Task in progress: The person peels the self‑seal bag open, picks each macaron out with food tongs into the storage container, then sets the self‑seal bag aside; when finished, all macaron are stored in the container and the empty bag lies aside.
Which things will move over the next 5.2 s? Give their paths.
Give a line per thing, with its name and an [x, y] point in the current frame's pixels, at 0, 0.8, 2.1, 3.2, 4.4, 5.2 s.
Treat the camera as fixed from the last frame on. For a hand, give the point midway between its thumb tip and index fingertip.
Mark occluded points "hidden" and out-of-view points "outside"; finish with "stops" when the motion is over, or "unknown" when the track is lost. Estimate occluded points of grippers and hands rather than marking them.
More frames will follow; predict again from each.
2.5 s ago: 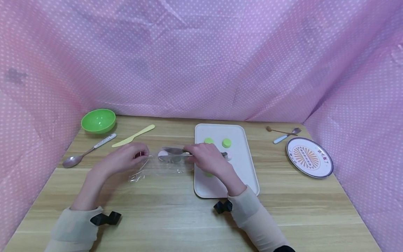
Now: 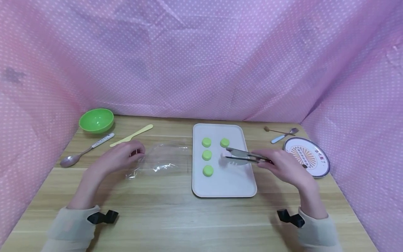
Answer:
metal food tongs: [261, 159] [262, 167] [262, 168] [262, 168] [271, 158] [267, 159]
pink macaron: [225, 155] [226, 170] stops
right hand: [254, 161] [254, 170] [254, 170] [254, 171] [265, 151] [263, 152]

